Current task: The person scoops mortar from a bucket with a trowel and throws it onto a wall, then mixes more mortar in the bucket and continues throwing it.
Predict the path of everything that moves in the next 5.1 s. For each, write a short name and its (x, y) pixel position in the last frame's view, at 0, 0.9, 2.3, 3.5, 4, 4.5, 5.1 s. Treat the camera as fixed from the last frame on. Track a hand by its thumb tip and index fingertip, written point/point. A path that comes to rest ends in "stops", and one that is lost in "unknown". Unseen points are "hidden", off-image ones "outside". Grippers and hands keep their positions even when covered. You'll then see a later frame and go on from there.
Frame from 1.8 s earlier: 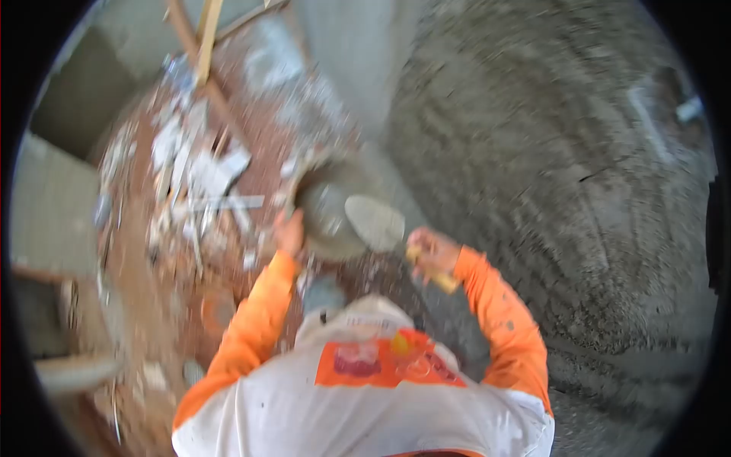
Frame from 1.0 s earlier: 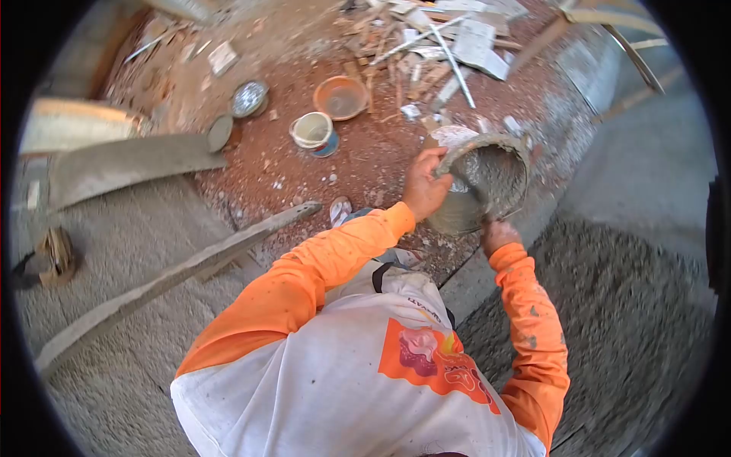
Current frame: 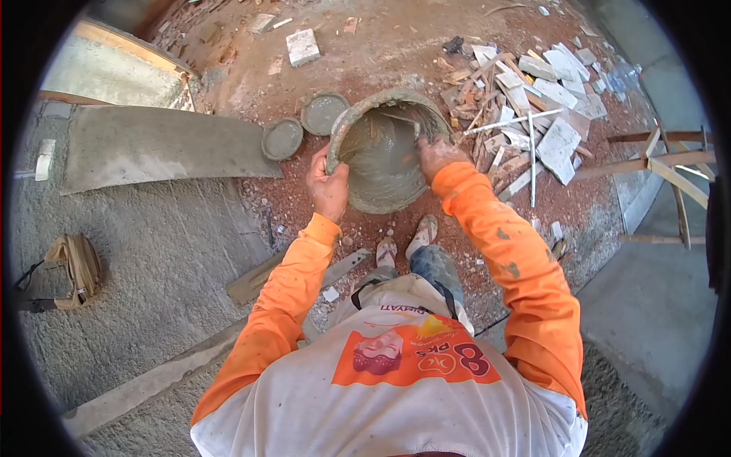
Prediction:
steel trowel with wooden handle: (394, 135) (297, 40) (316, 75) (414, 164) (401, 268) (402, 260) (413, 259)
mortar-crusted orange bucket with white stain: (386, 151) (279, 62) (281, 81) (290, 84) stops
left hand: (342, 167)/(341, 151) (250, 54)/(245, 57) (265, 71)/(260, 74) (368, 108)/(364, 101) (415, 165)/(414, 164) (357, 108)/(349, 99) (362, 117)/(353, 114)
right hand: (420, 164)/(421, 154) (305, 37)/(307, 40) (327, 78)/(321, 74) (396, 177)/(406, 179) (378, 265)/(380, 274) (381, 267)/(384, 269) (391, 264)/(394, 272)

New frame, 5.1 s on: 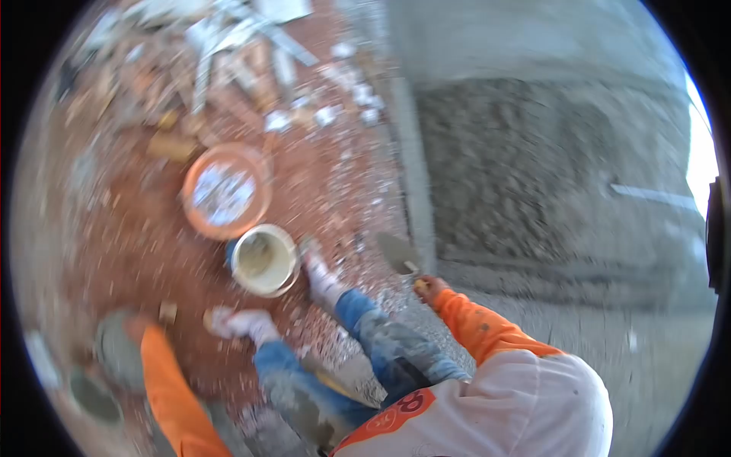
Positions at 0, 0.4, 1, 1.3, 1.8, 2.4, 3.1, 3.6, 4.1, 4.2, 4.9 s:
steel trowel with wooden handle: (401, 258) (421, 275) (435, 286) (425, 260) (445, 245) (425, 155) (388, 130) (383, 134) (517, 83) (545, 78) (603, 140)
grey mortar-coated bucket: (126, 348) (135, 348) (216, 368) (374, 248) (387, 140) (377, 130) (368, 132) stops
left hand: (145, 301)/(137, 312) (119, 355)/(125, 355) (189, 405)/(208, 412) (389, 244)/(399, 267) (397, 126)/(394, 132) (384, 126)/(385, 131) (381, 128)/(380, 134) (382, 131)/(380, 136) (465, 167)/(444, 164) (472, 164)/(449, 162) (432, 179)/(426, 185)
right hand: (413, 289)/(416, 284) (429, 304)/(432, 300) (440, 309)/(440, 307) (433, 279)/(431, 280) (450, 260)/(449, 262) (433, 173)/(432, 173) (399, 146)/(398, 150) (398, 152)/(397, 152) (518, 101)/(519, 101) (544, 96)/(545, 97) (591, 137)/(588, 137)

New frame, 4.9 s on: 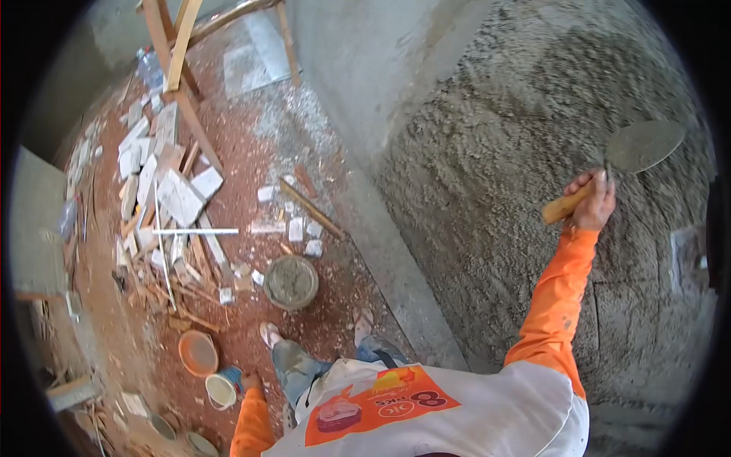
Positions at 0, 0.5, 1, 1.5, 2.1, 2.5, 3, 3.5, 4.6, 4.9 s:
steel trowel with wooden handle: (634, 152) (310, 260) (305, 266) (305, 273) (300, 281) (286, 231) (476, 91) (327, 245) (293, 271) (277, 375)
left hand: (255, 367)/(256, 370) (287, 359)/(272, 352) (277, 362)/(266, 356) (278, 363)/(268, 357) (278, 363)/(267, 358) (264, 344)/(256, 343) (250, 340)/(244, 340) (284, 354)/(270, 354) (280, 366)/(270, 363) (273, 368)/(266, 367)
right hand: (585, 168)/(580, 170) (326, 271)/(327, 266) (315, 283)/(318, 279) (315, 286)/(316, 282) (314, 297)/(318, 289) (316, 252)/(321, 241) (526, 159)/(523, 158) (343, 268)/(345, 264) (315, 296)/(321, 288) (359, 387)/(355, 367)

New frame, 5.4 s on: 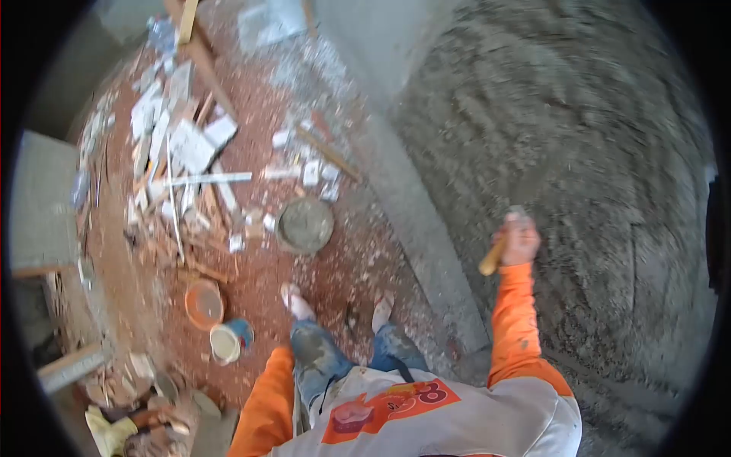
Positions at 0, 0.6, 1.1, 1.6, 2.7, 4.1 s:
steel trowel with wooden handle: (521, 200) (312, 228) (308, 221) (285, 336) (308, 221) (680, 197)
left hand: (289, 335)/(287, 339) (289, 331)/(277, 328) (282, 328)/(271, 324) (286, 326)/(275, 325) (285, 331)/(276, 325) (284, 359)/(273, 356)
right hand: (506, 217)/(505, 222) (320, 243)/(323, 238) (319, 242)/(326, 235) (385, 347)/(378, 320) (312, 236)/(316, 232) (653, 228)/(648, 222)

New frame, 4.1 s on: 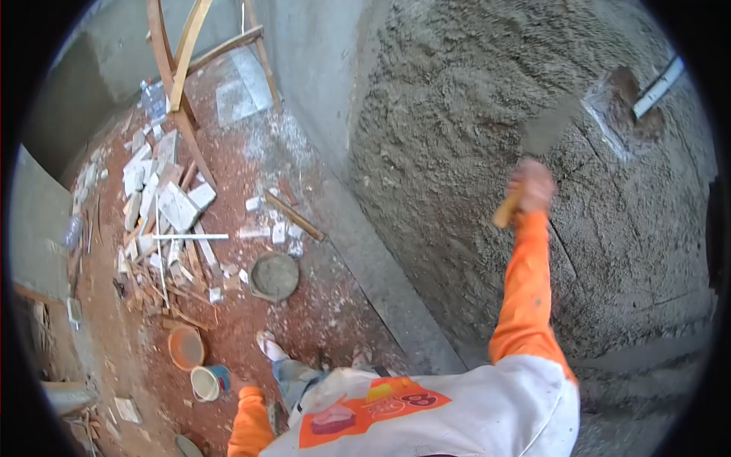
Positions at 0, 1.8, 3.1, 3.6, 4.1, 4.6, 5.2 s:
steel trowel with wooden handle: (544, 135) (310, 246) (282, 256) (281, 278) (282, 277) (256, 221) (315, 35)
left hand: (250, 376)/(241, 373) (278, 335)/(267, 335) (254, 338)/(248, 338) (257, 343)/(251, 344) (251, 340)/(246, 341) (240, 339)/(239, 338) (223, 347)/(220, 347)
right hand: (524, 173)/(521, 173) (322, 258)/(327, 251) (294, 268)/(296, 263) (287, 290)/(291, 284) (293, 288)/(297, 284) (270, 235)/(278, 231) (361, 48)/(366, 54)

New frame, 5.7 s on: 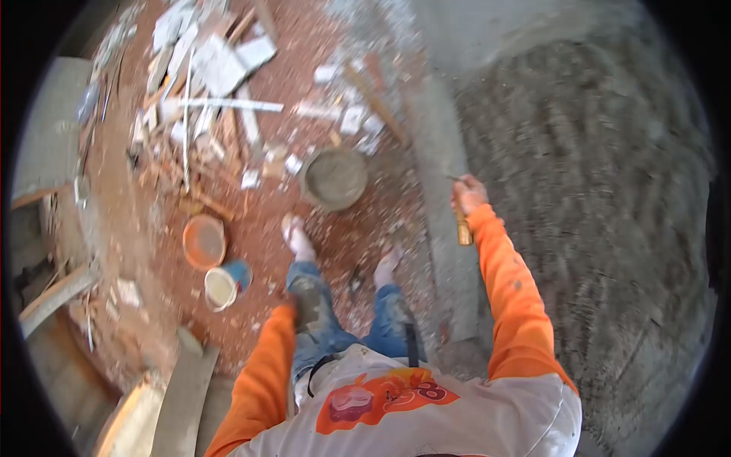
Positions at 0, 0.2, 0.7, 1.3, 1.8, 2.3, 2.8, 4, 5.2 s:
steel trowel with wooden handle: (450, 171) (361, 180) (330, 188) (396, 136) hidden (453, 165) (334, 176) (341, 181) hidden
left hand: (292, 295)/(282, 291) (305, 292)/(286, 285) (295, 292)/(280, 284) (292, 272)/(284, 271) (277, 275)/(271, 272) (301, 308)/(291, 300) (298, 294)/(281, 287) (298, 296)/(280, 288) (244, 321)/(252, 316)
right hand: (454, 189)/(455, 187) (382, 196)/(386, 187) (345, 206)/(349, 201) (431, 182)/(444, 165) unknown

